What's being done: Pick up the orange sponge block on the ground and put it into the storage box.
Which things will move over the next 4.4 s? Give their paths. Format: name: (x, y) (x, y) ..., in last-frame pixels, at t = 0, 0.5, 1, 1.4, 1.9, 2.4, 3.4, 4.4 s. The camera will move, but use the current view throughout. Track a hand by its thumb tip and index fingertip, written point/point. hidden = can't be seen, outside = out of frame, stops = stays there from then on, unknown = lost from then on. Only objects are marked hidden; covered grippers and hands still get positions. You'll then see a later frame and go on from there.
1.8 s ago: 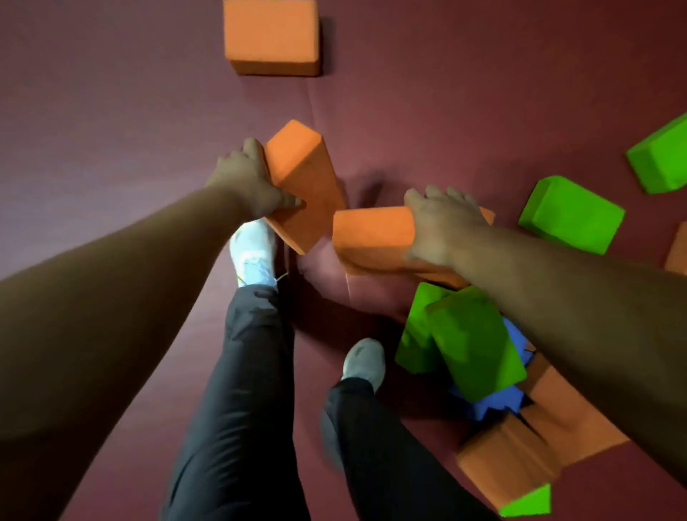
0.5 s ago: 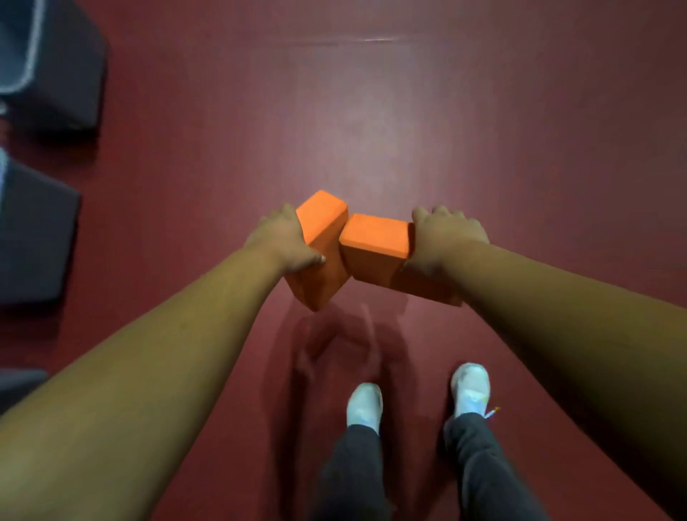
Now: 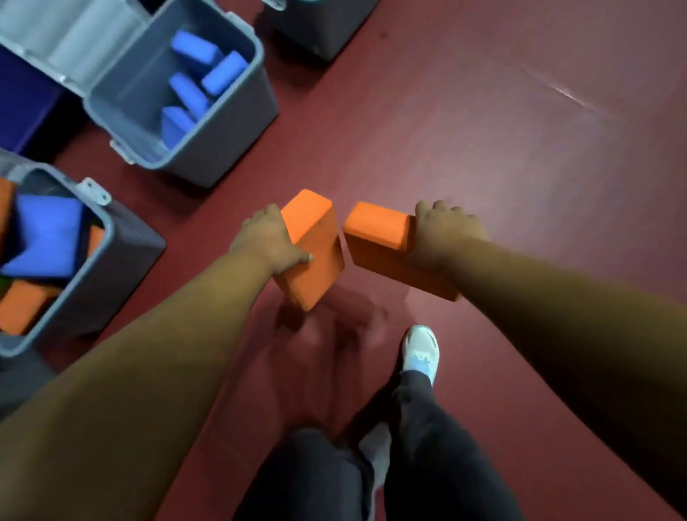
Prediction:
orange sponge block: (310, 249) (202, 170) (117, 88) (147, 128) (147, 128) hidden hidden hidden
orange sponge block: (397, 249) (246, 142) (164, 52) (165, 85) (165, 85) hidden hidden hidden
left hand: (313, 258)/(274, 221) (173, 154)/(139, 144) (64, 50)/(33, 49) (149, 122)/(146, 127) (277, 127)/(272, 129) (550, 343)/(533, 336) outside outside
right hand: (404, 254)/(421, 221) (230, 138)/(251, 108) (131, 27)/(174, 18) (189, 81)/(202, 82) (314, 116)/(331, 122) (590, 404)/(604, 427) outside outside

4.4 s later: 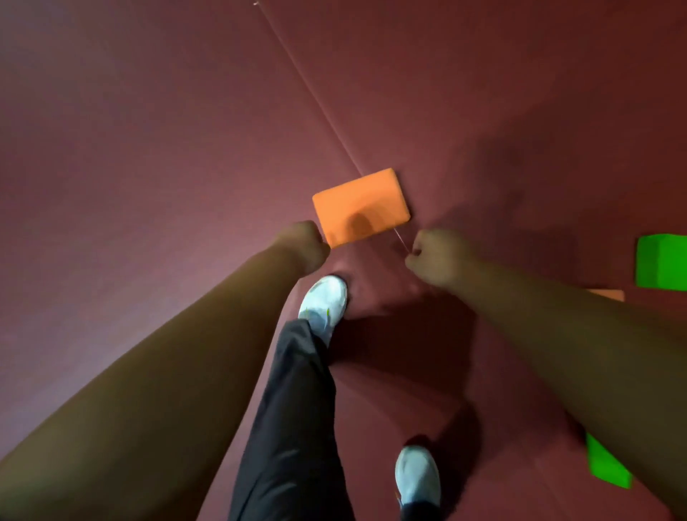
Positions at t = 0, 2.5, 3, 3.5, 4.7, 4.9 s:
orange sponge block: (362, 206) hidden outside outside hidden hidden
orange sponge block: (606, 295) hidden (686, 399) outside outside outside

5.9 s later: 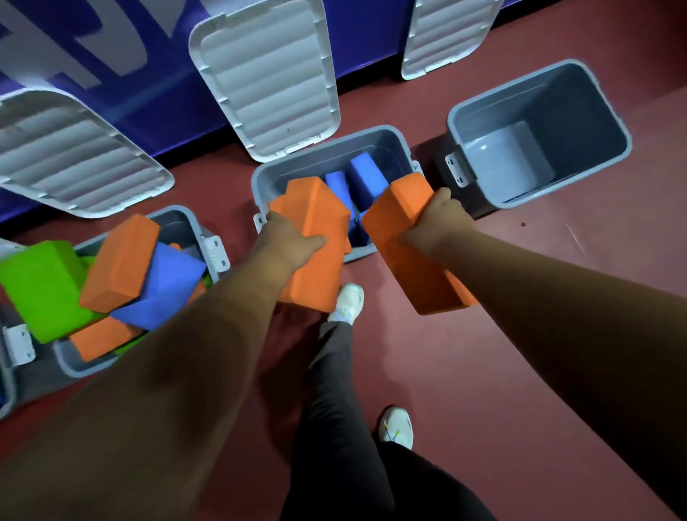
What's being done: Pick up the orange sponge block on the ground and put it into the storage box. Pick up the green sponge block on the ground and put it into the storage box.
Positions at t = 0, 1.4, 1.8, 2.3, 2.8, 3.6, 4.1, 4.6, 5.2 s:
orange sponge block: (316, 245) (345, 216) stops
orange sponge block: (415, 245) (396, 201) stops
left hand: (326, 234)/(275, 217) (455, 342)/(431, 331) outside outside outside outside outside outside outside
right hand: (392, 239)/(435, 204) (488, 392)/(485, 403) outside outside outside outside outside outside outside

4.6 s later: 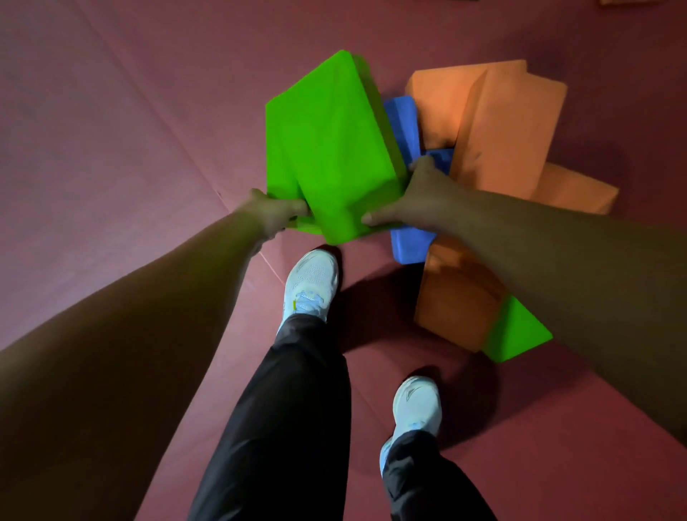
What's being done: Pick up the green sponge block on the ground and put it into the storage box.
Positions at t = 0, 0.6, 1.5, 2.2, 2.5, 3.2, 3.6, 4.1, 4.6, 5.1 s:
green sponge block: (288, 177) (358, 302) outside outside outside outside outside outside stops
green sponge block: (341, 145) (508, 319) outside outside outside outside outside outside stops
left hand: (313, 209)/(288, 211) (370, 339)/(303, 316) outside outside outside outside outside outside outside outside
right hand: (363, 221)/(410, 177) (533, 427)/(574, 360) outside outside outside outside outside outside outside outside

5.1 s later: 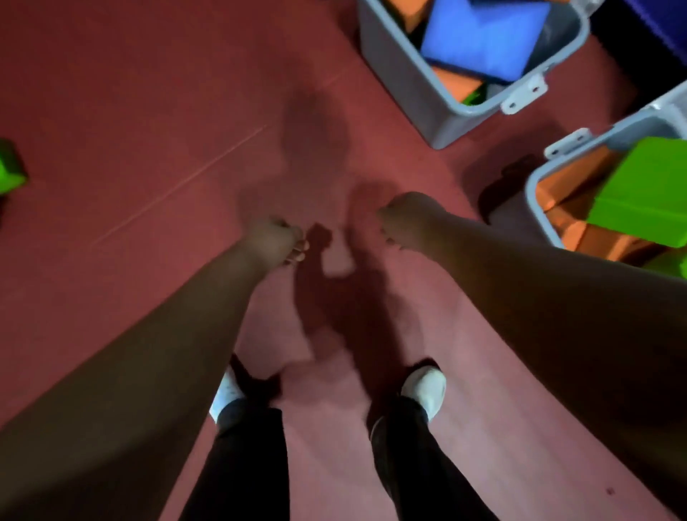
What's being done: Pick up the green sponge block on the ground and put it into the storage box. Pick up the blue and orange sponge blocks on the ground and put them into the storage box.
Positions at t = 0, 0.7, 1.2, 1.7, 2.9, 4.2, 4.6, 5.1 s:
blue sponge block: outside outside outside outside outside (33, 210) (237, 278) (508, 376)
orange sponge block: outside outside outside outside outside (141, 245) (333, 382) (543, 508)
left hand: (297, 233)/(301, 242) outside outside outside outside outside (221, 315)/(231, 234) (628, 481)/(631, 395)
right hand: (376, 217)/(381, 226) outside outside outside outside (11, 216)/(71, 213) (261, 402)/(325, 425) outside

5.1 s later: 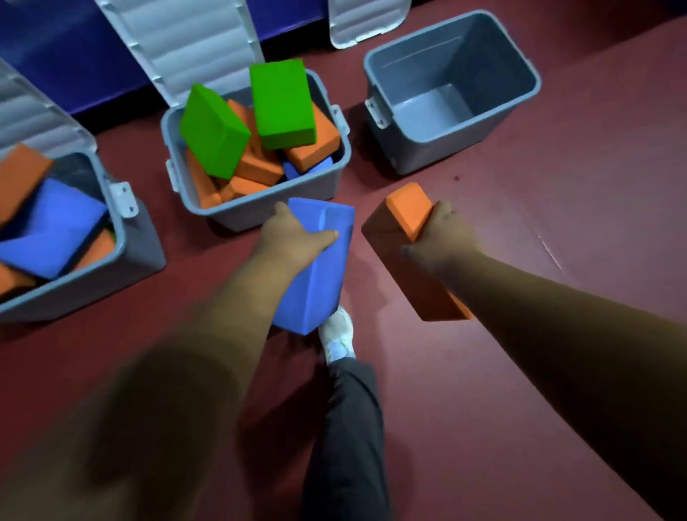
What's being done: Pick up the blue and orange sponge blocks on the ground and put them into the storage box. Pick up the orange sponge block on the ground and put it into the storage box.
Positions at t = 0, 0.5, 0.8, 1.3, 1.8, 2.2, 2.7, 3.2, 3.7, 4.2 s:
blue sponge block: (315, 265) (374, 157) (402, 114) (396, 112) (396, 112) (396, 112) hidden hidden hidden hidden
orange sponge block: (415, 252) (453, 147) (461, 88) (431, 104) (431, 104) (431, 104) hidden hidden hidden hidden
left hand: (335, 231)/(292, 214) (406, 79)/(363, 79) (436, 27)/(402, 47) (428, 57)/(397, 81) (393, 82)/(395, 91) (209, 183)/(216, 184) outside outside outside outside
right hand: (397, 251)/(431, 223) (449, 93)/(480, 81) (469, 30)/(493, 26) (476, 55)/(498, 37) (419, 81)/(423, 76) (246, 141)/(249, 131) outside outside outside outside

